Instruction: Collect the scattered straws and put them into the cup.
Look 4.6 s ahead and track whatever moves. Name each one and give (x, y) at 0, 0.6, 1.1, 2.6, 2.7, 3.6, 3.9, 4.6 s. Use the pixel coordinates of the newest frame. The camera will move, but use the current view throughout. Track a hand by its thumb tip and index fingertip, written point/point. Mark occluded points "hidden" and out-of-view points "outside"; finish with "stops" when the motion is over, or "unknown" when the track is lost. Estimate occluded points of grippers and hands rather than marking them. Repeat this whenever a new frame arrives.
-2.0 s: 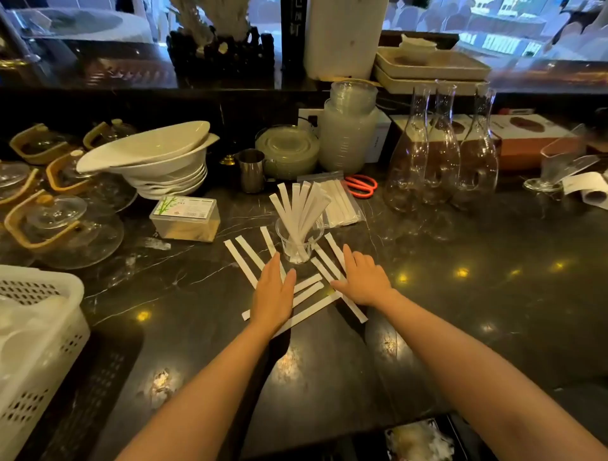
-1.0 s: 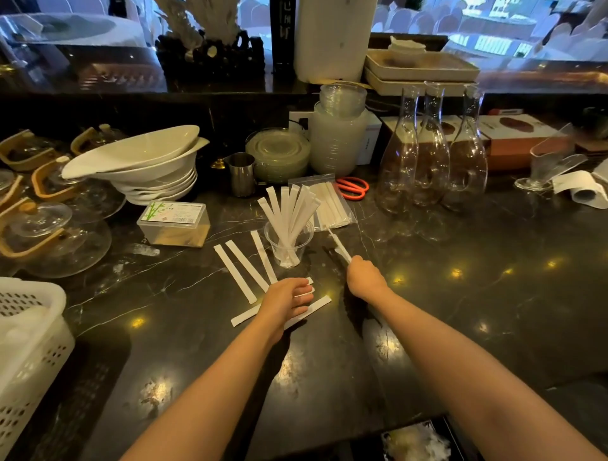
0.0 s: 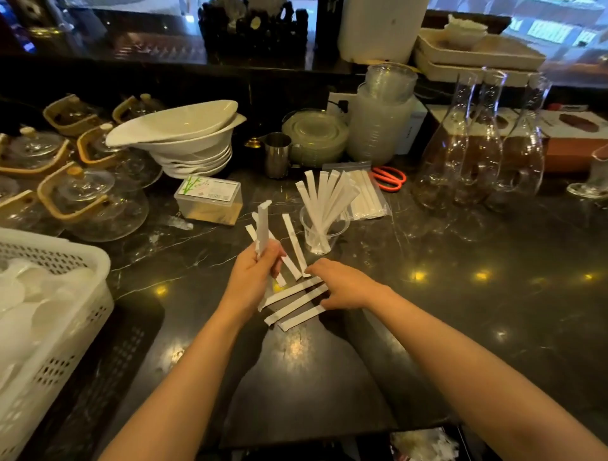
bunch of paper-wrapped straws: (262, 252) (248, 290) (244, 285) (220, 278) (223, 277) (281, 241) (298, 234) (305, 230)
bunch of paper-wrapped straws: (296, 303) (293, 310) (280, 272) hidden hidden hidden hidden hidden
left hand: (274, 238)/(284, 258) (262, 279)/(275, 279) (265, 260)/(270, 260) (230, 254)/(231, 259) (234, 252)/(235, 256) (293, 222)/(297, 220) (308, 232)/(311, 226) (309, 241)/(317, 230)
right hand: (319, 303)/(304, 269) (321, 298)/(312, 283) (285, 278)/(290, 283) (276, 256)/(280, 247) (277, 257)/(279, 250) (284, 247)/(287, 244) (278, 235)/(282, 209) (295, 222)/(288, 220)

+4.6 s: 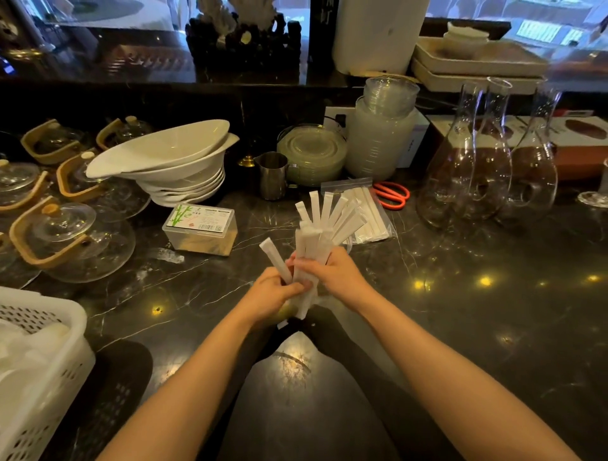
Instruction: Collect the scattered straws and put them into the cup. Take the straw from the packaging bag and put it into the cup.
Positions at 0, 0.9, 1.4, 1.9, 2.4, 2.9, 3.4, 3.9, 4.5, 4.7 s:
bunch of paper-wrapped straws: (306, 270) (328, 231) hidden hidden hidden hidden hidden hidden hidden hidden
clear plastic zip bag: (362, 211) (362, 211) (362, 211) (362, 211) (362, 211) (357, 209) (384, 139) (348, 178) (305, 269) (302, 272)
pack of white wrapped straws: (367, 214) (367, 214) (367, 214) (367, 214) (367, 214) (361, 212) (389, 143) (351, 185) (313, 280) (312, 284)
left hand: (311, 280)/(319, 268) (333, 219)/(335, 201) (321, 199)/(327, 179) (327, 159)/(324, 154) (332, 189)/(328, 192) (340, 195)/(343, 200) (357, 121)/(367, 119) (323, 165)/(336, 159) (276, 270)/(282, 267) (275, 254)/(273, 249)
right hand: (295, 260)/(287, 257) (330, 204)/(336, 181) (324, 210)/(329, 175) (371, 155)/(381, 142) (372, 203)/(377, 197) (374, 214)/(375, 217) (414, 144)/(419, 144) (380, 187)/(402, 167) (331, 242)/(335, 237) (331, 251)/(331, 244)

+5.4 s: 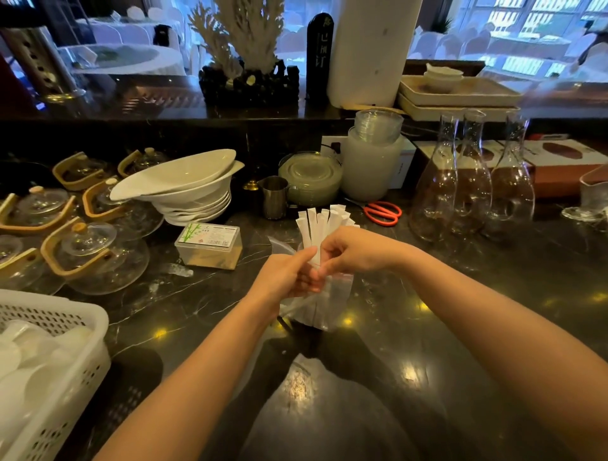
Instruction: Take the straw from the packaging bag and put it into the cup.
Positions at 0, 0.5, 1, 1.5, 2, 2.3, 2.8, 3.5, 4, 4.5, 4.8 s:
clear plastic zip bag: (313, 290) (327, 288) (323, 282) (318, 286) (316, 289) (318, 291) (315, 296) (312, 294) (311, 287) (313, 285) (315, 284)
pack of white wrapped straws: (312, 302) (323, 294) (321, 293) (315, 295) (314, 299) (315, 301) (314, 307) (311, 306) (310, 298) (313, 294) (315, 293)
left hand: (318, 246)/(326, 273) (323, 244)/(328, 271) (312, 238)/(314, 266) (318, 245)/(323, 266) (310, 239)/(313, 266) (318, 250)/(319, 267) (320, 275)/(322, 282) (317, 269)/(323, 280) (318, 254)/(324, 268) (321, 244)/(331, 266) (326, 252)/(329, 271)
right hand: (312, 271)/(324, 272) (314, 284)/(332, 278) (300, 254)/(303, 273) (302, 270)/(308, 278) (308, 273)/(321, 277) (308, 278)/(321, 277) (310, 282)/(319, 279) (316, 260)/(321, 276) (310, 253)/(316, 268) (310, 259)/(311, 270) (308, 269)/(314, 281)

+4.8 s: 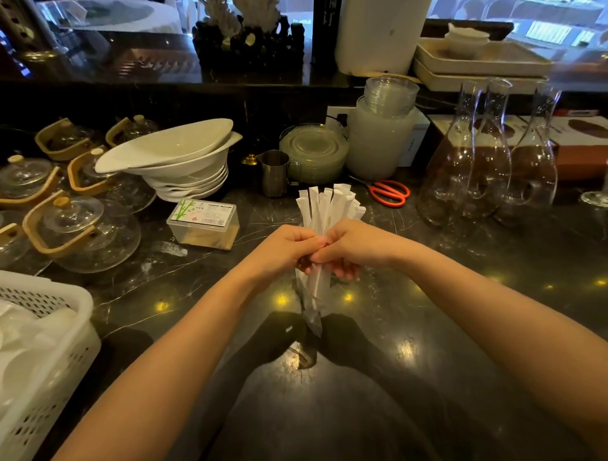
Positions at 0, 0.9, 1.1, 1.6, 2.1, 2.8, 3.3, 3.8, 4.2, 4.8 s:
clear plastic zip bag: (313, 283) (311, 268) (312, 269) (313, 269) (305, 238) (277, 187) (338, 174) (341, 183) (343, 177) (347, 139)
pack of white wrapped straws: (313, 291) (310, 275) (310, 276) (312, 277) (304, 247) (266, 206) (331, 164) (330, 181) (328, 212) hidden
left hand: (328, 237)/(330, 258) (296, 238)/(298, 256) (284, 244)/(277, 266) (303, 241)/(291, 254) (288, 194)/(272, 234) (257, 188)/(256, 180) (337, 170)/(336, 138) (339, 176)/(341, 146) (341, 154)/(350, 138) (339, 111)/(347, 100)
right hand: (308, 255)/(314, 270) (333, 248)/(339, 262) (344, 240)/(356, 243) (319, 241)/(337, 246) (328, 210)/(346, 219) (323, 211)/(343, 209) (333, 169)/(342, 144) (333, 170)/(343, 151) (340, 162)/(349, 144) (350, 121)/(354, 103)

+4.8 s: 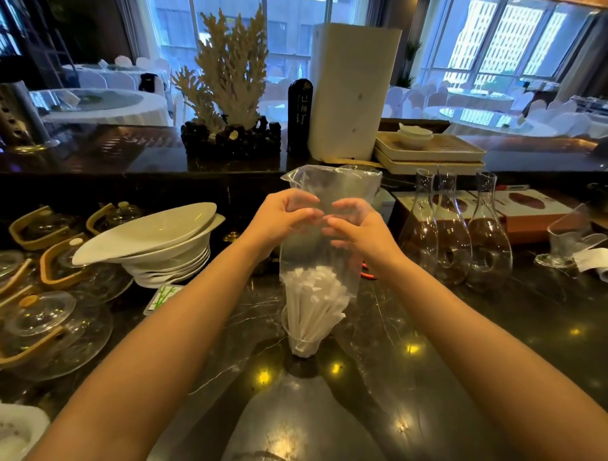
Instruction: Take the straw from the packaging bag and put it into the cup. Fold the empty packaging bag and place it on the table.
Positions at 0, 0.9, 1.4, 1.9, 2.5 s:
clear plastic zip bag: (325, 233) (343, 195) (386, 235) (408, 255) (355, 230)
left hand: (317, 210)/(323, 201) (284, 152)/(285, 154) (346, 302)/(351, 275) (399, 219)/(402, 221) (337, 210)/(344, 211)
right hand: (327, 218)/(329, 203) (395, 225)/(401, 217) (431, 192)/(438, 171) (384, 186)/(380, 170) (376, 236)/(381, 227)

